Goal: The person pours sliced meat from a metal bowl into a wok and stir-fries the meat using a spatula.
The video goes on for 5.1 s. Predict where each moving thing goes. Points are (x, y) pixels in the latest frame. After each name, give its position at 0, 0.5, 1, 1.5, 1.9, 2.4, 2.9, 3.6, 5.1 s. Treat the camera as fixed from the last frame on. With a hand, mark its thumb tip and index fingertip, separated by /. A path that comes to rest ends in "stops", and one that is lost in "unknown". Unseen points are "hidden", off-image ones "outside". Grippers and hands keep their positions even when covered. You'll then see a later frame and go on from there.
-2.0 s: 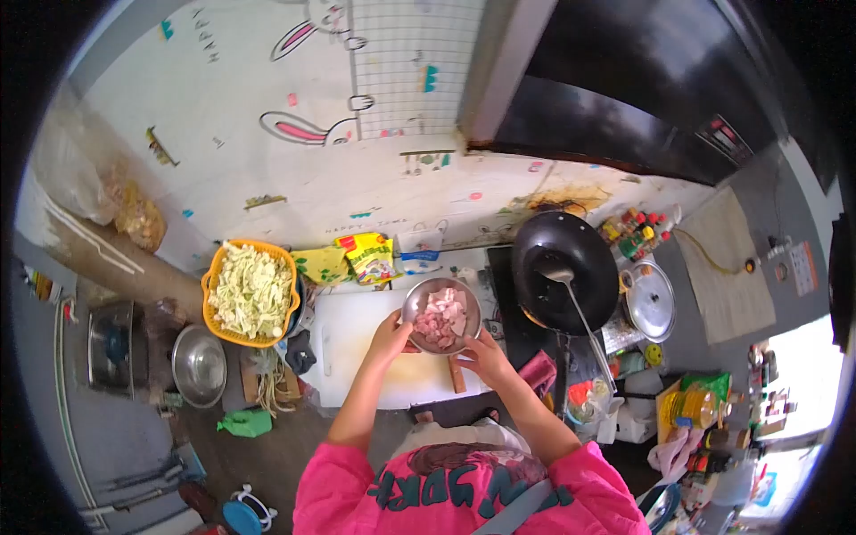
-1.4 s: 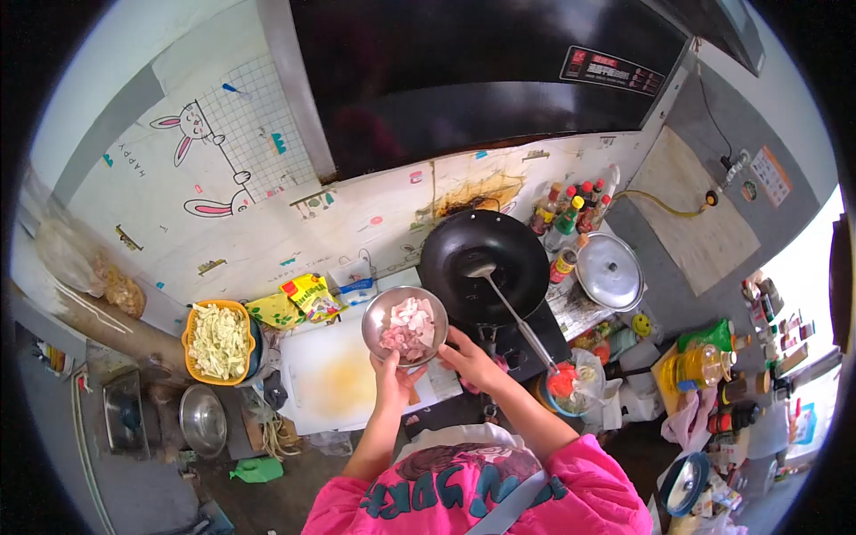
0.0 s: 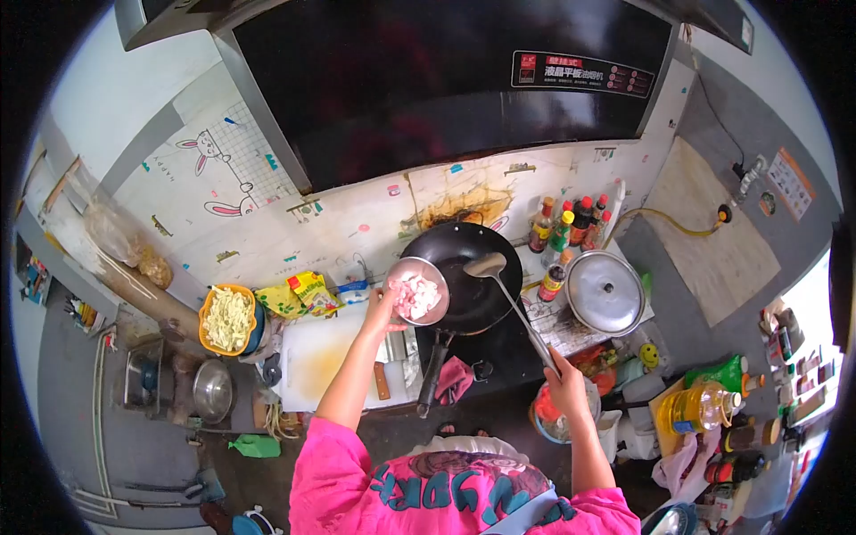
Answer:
small metal bowl: (416, 292) (421, 281) (423, 273) (421, 265) (388, 267) (381, 283) (374, 305) (377, 324) (413, 278)
long metal spatula: (518, 310) (486, 313) (488, 301) (510, 316) (518, 324) (500, 339) (488, 325) (475, 326) (508, 336)
sliced meat: (416, 296) (422, 291) (423, 285) (458, 304) (457, 305) (449, 308) (447, 299) (450, 294) (464, 299)
left hand: (397, 284)/(388, 288) (405, 267)/(395, 273) (414, 259)/(412, 263) (405, 263)/(396, 258) (375, 264)/(384, 265) (368, 282)/(378, 282) (361, 311)/(360, 308) (369, 334)/(370, 328) (402, 285)/(374, 274)
right hand: (548, 368)/(553, 348) (542, 373)/(541, 345) (543, 336)/(536, 313) (552, 354)/(550, 332) (554, 370)/(556, 349) (529, 386)/(532, 366) (508, 370)/(511, 351) (500, 370)/(501, 349) (544, 398)/(544, 373)

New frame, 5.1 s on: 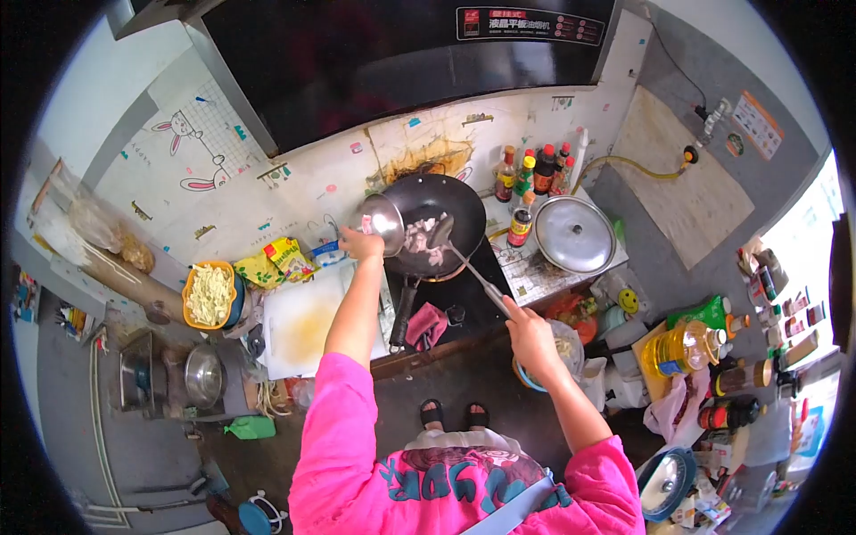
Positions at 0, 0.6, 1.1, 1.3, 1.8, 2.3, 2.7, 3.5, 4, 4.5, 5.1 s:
small metal bowl: (379, 226) (337, 266) (313, 315) (319, 317) stops
long metal spatula: (472, 269) (452, 259) (422, 270) (422, 267) (426, 263) (456, 268) (457, 270) (472, 279) (462, 269) stops
left hand: (369, 233)/(341, 226) (328, 278)/(332, 273) (310, 324)/(314, 323) (316, 325)/(319, 326) (316, 327)/(317, 334) (408, 345)/(392, 324) (406, 342)/(391, 325) (430, 335)/(423, 345) (434, 332)/(422, 344) (419, 327)/(405, 323) (407, 345)/(389, 325)
right hand: (512, 324)/(509, 298) (482, 298)/(482, 278) (426, 317)/(440, 295) (430, 318)/(441, 291) (436, 310)/(444, 288) (486, 312)/(487, 289) (480, 301)/(479, 278) (498, 317)/(498, 295) (479, 302)/(481, 279) (490, 304)/(488, 283) (487, 301)/(484, 283)

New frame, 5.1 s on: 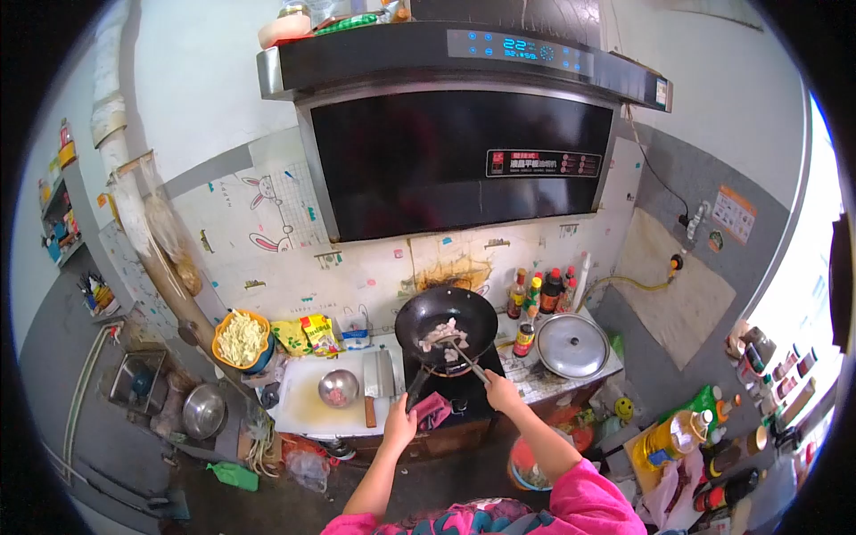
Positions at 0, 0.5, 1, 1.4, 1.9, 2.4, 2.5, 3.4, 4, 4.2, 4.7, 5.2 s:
long metal spatula: (469, 362) (467, 349) (471, 355) (468, 352) (466, 362) (501, 346) (486, 353) (465, 353) (471, 340) (476, 343) (471, 349) (470, 355)
right hand: (487, 384)/(486, 371) (474, 369)/(478, 357) (491, 382)/(490, 366) (481, 374)/(482, 360) (481, 382)/(479, 364) (530, 368)/(524, 353) (517, 374)/(512, 363) (480, 373)/(479, 358) (484, 365)/(486, 351) (492, 369)/(492, 353) (479, 366)/(480, 351) (484, 380)/(482, 361)

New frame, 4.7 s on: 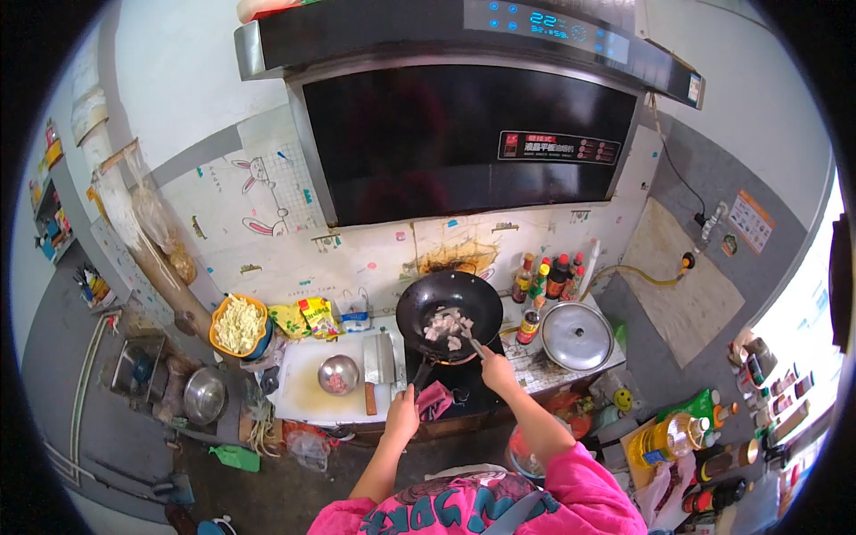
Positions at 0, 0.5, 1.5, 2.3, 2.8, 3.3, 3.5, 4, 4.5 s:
long metal spatula: (475, 344) (474, 352) (480, 338) (488, 345) (484, 340) (494, 347) (494, 350) (483, 358) (482, 357)
right hand: (483, 362)/(484, 346) (488, 378)/(486, 359) (495, 369)/(497, 354) (511, 373)/(512, 359) (502, 370)/(502, 357) (514, 379)/(515, 363) (517, 379)/(516, 365) (506, 387)/(505, 370) (510, 390)/(508, 372)

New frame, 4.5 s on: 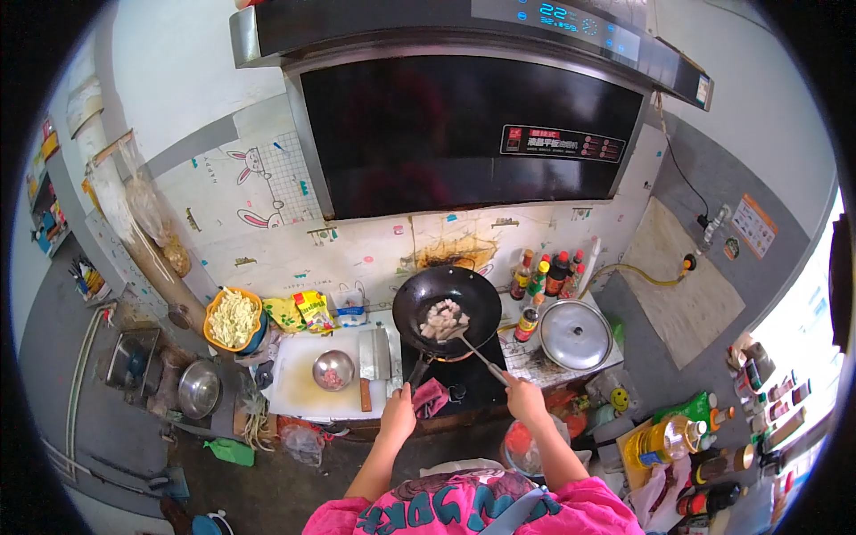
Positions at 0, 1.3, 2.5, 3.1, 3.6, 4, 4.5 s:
long metal spatula: (480, 356) (472, 352) (481, 347) (481, 348) (475, 346) (472, 348) (468, 344)
right hand: (508, 390)/(506, 372) (487, 379)/(492, 365) (499, 383)/(504, 370) (500, 385)/(504, 370) (492, 378)/(497, 366) (491, 378)/(495, 364) (486, 375)/(491, 359)

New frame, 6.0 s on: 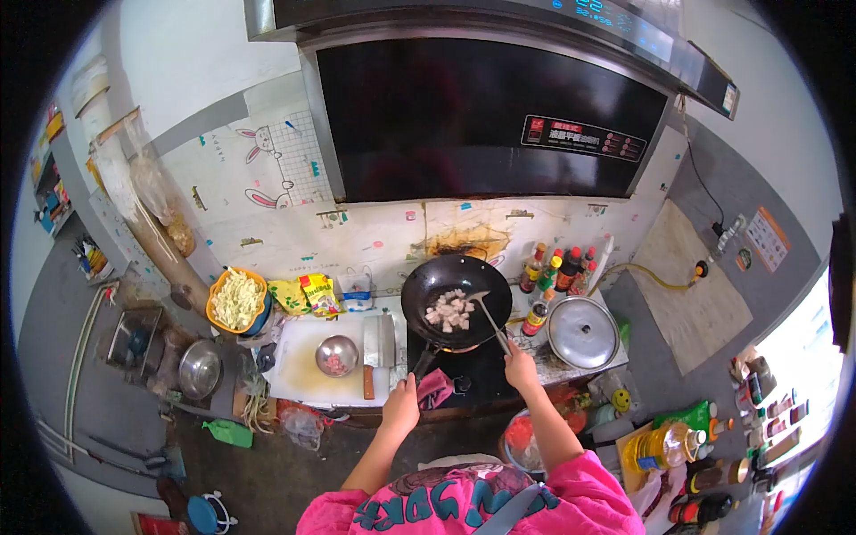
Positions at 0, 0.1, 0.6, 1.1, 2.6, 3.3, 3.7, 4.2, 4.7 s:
right hand: (507, 354)/(510, 338) (509, 355)/(512, 340) (503, 355)/(507, 340) (503, 359)/(506, 345) (507, 370)/(511, 354) (511, 374)/(514, 358) (515, 374)/(518, 358) (506, 367)/(508, 351) (507, 371)/(509, 356)

